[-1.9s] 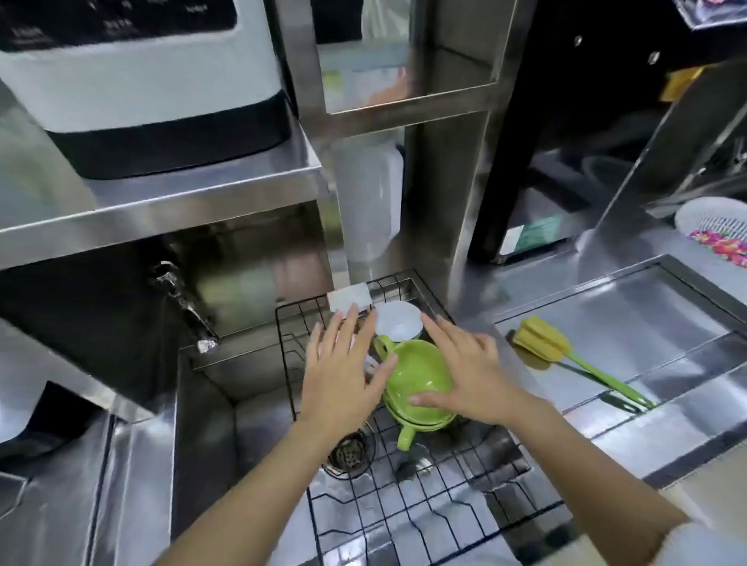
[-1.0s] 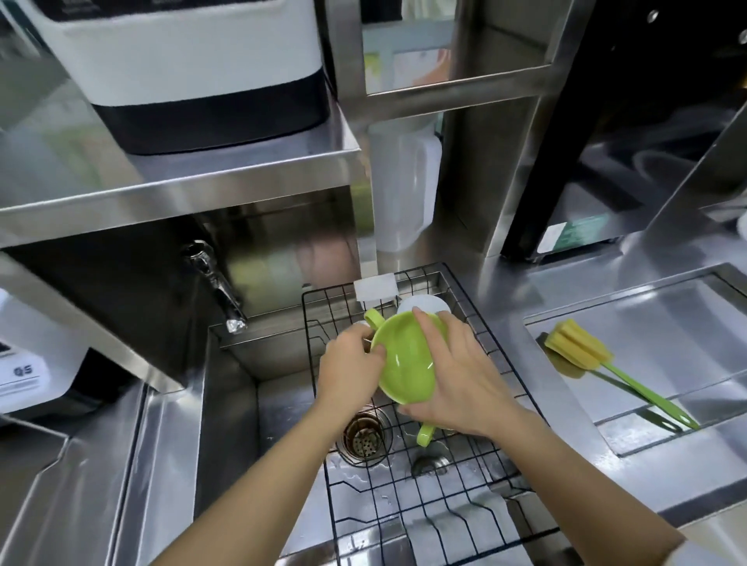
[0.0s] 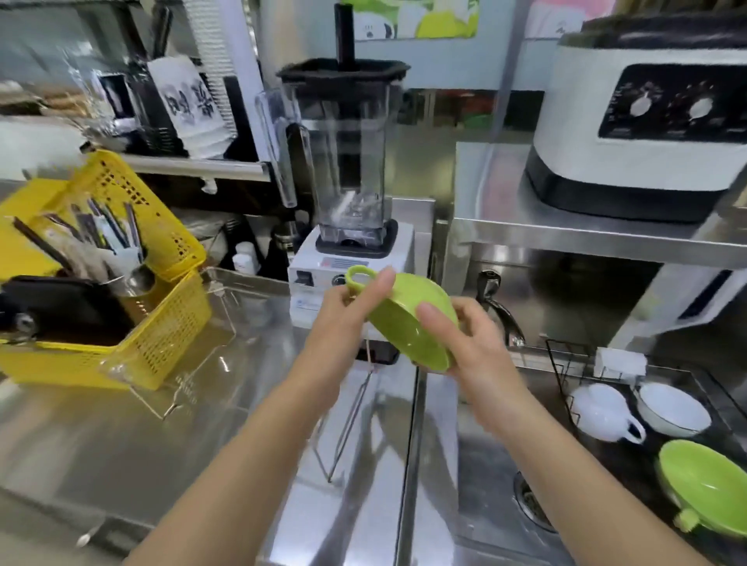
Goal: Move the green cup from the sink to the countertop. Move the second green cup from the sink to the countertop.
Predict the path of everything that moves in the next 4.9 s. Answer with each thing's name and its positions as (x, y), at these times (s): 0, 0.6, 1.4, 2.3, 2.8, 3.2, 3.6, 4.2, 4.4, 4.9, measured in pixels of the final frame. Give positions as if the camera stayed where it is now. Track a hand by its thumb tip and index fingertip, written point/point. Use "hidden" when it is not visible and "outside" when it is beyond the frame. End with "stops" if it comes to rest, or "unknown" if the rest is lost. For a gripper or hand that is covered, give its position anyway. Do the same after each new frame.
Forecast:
green cup: (411, 319) (218, 297) (216, 300) hidden hidden hidden hidden (225, 304) stops
green cup: (704, 485) (704, 485) (704, 485) (704, 485) (726, 480) (712, 484) (710, 428) (559, 360) (455, 336) (266, 333)
left hand: (397, 276)/(385, 290) (217, 275)/(212, 270) (225, 309)/(204, 295) (636, 405)/(591, 352) (696, 483)/(656, 456) (648, 472)/(659, 466) (622, 421)/(646, 409) (561, 378)/(502, 352) (459, 377)/(409, 313) (276, 379)/(269, 300)
right hand: (413, 312)/(420, 303) (198, 331)/(240, 283) (207, 326)/(228, 289) (604, 399)/(634, 345) (746, 488)/outside (740, 507)/(743, 524) outside/(717, 445) (566, 384)/(569, 365) (470, 389)/(493, 323) (276, 378)/(313, 294)

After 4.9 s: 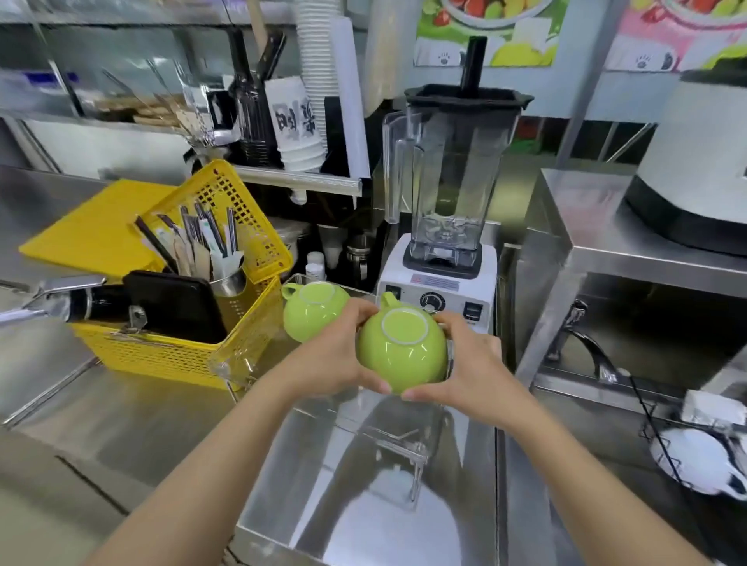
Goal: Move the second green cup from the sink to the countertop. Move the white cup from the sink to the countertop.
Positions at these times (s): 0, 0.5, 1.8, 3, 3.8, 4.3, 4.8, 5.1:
plain white cup: (693, 460) (693, 460) (708, 458) (703, 459) (545, 346) (317, 346) (276, 352) (271, 349)
left hand: (393, 393)/(382, 313) (385, 389)/(379, 322) (739, 471)/(719, 400) outside/(716, 419) (597, 387)/(546, 309) (326, 380)/(312, 311) (280, 383)/(275, 320) (275, 384)/(270, 317)
right hand: (398, 392)/(427, 311) (384, 382)/(416, 319) (746, 483)/outside outside (604, 354)/(607, 355) (349, 353)/(356, 354) (304, 353)/(309, 349) (295, 360)/(304, 357)

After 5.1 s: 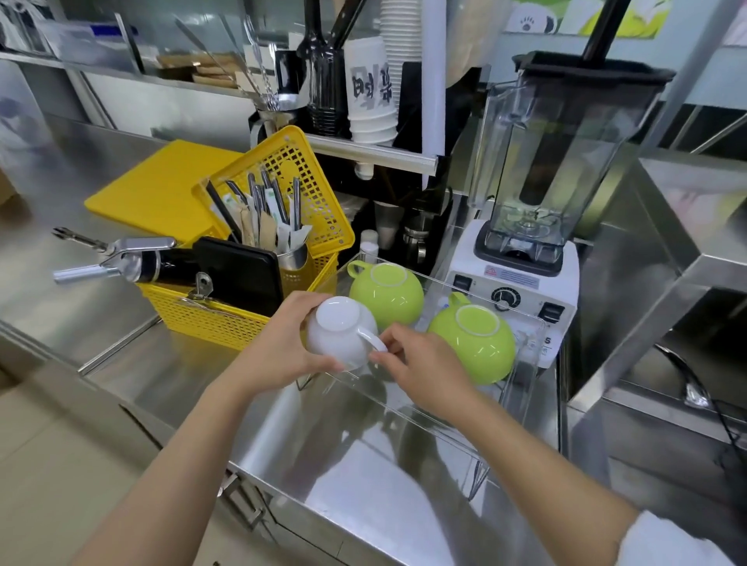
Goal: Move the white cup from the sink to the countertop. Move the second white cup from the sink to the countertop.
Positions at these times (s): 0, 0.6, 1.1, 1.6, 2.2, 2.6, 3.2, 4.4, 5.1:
left hand: (349, 371)/(343, 299) (344, 370)/(350, 300) (344, 370)/(350, 301) (342, 369)/(349, 300) (339, 365)/(341, 297) (347, 347)/(338, 281) (620, 367)/(604, 299) outside outside
right hand: (368, 348)/(375, 345) (365, 352)/(379, 351) (403, 323)/(401, 300) (405, 313)/(401, 281) (381, 310)/(397, 280) (384, 311)/(399, 276) (583, 345)/(608, 293) outside outside

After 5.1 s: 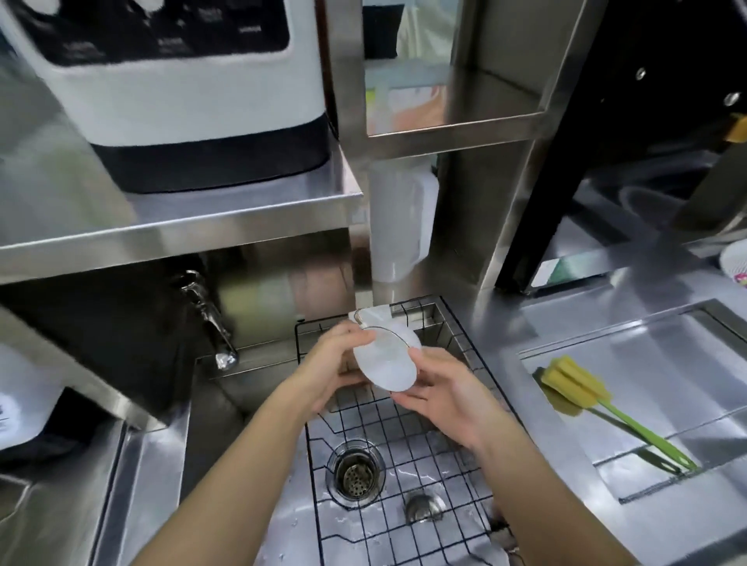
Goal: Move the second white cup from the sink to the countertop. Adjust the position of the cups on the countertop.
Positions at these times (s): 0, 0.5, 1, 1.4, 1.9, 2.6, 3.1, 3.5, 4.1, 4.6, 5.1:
white cup with gold handle: (386, 356) (118, 450) hidden outside outside outside outside stops
left hand: (377, 336)/(373, 335) (149, 441)/(176, 396) unknown
right hand: (406, 356)/(400, 352) (165, 491)/(215, 396) outside outside outside outside outside outside outside outside outside

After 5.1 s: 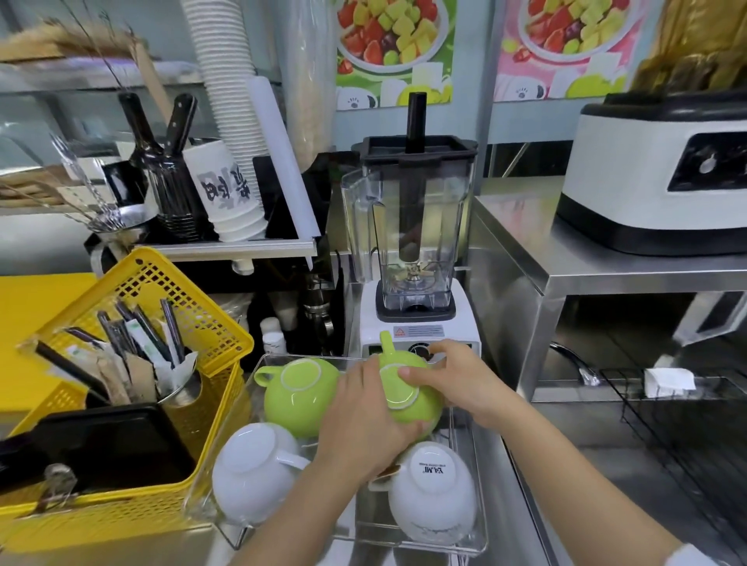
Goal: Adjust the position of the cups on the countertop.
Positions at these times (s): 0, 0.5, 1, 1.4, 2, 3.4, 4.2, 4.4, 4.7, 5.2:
green cup: (404, 391) (404, 381) (399, 393) (392, 407) (397, 418) (385, 401) stops
white cup with gold handle: (431, 491) (431, 491) (431, 491) (431, 491) (431, 491) (441, 445) (417, 457) (408, 460) (409, 474) (410, 486)
left hand: (431, 415)/(381, 347) (413, 431)/(407, 332) (390, 438)/(415, 340) (364, 435)/(417, 358) (362, 444)/(419, 369) (415, 507)/(445, 392) (406, 496)/(440, 405) (399, 504)/(414, 413) (409, 511)/(394, 430) (423, 513)/(391, 439)
right hand: (393, 371)/(416, 354) (450, 326)/(456, 303) (422, 372)/(431, 371) (420, 372)/(439, 393) (425, 398)/(441, 408) (445, 508)/(434, 400) (451, 474)/(411, 396) (442, 456)/(408, 409) (433, 452)/(409, 432) (433, 514)/(395, 451)

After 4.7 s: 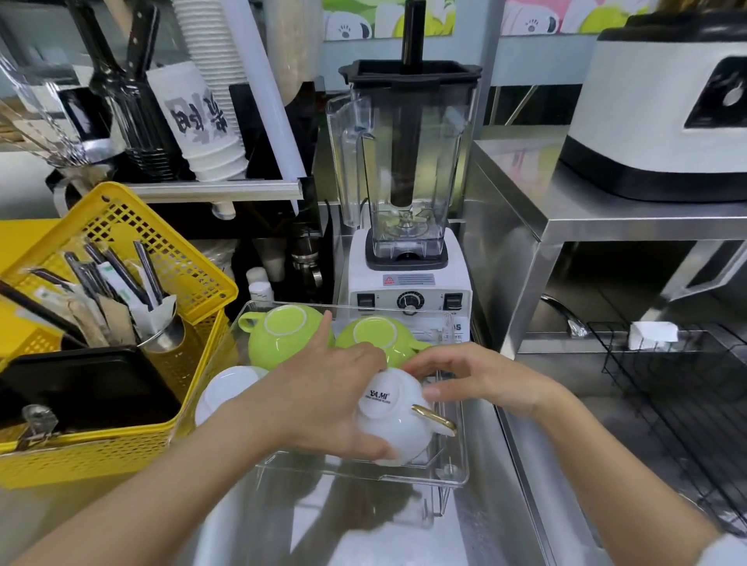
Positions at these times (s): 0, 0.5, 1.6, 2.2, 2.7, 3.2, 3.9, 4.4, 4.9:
green cup: (286, 335) (286, 335) (286, 335) (301, 339) (291, 316) (241, 232) (270, 238) (264, 289) (282, 323)
plain white cup: (228, 393) (228, 393) (230, 413) (243, 412) stops
white cup with gold handle: (394, 415) (396, 427) (391, 432) stops
left hand: (393, 448)/(381, 373) (407, 450)/(378, 383) (255, 385)/(253, 328) (289, 386)/(316, 302) (293, 351)/(298, 268) (251, 217)/(216, 194) (247, 252)/(247, 239) (283, 338)/(248, 245) (296, 361)/(262, 296)
right hand: (419, 394)/(396, 376) (417, 452)/(382, 394) (257, 407)/(293, 406) (292, 378)/(322, 322) (294, 345)/(303, 281) (267, 293)/(249, 187) (285, 282)/(291, 188) (284, 299)/(291, 252) (310, 324)/(318, 320)

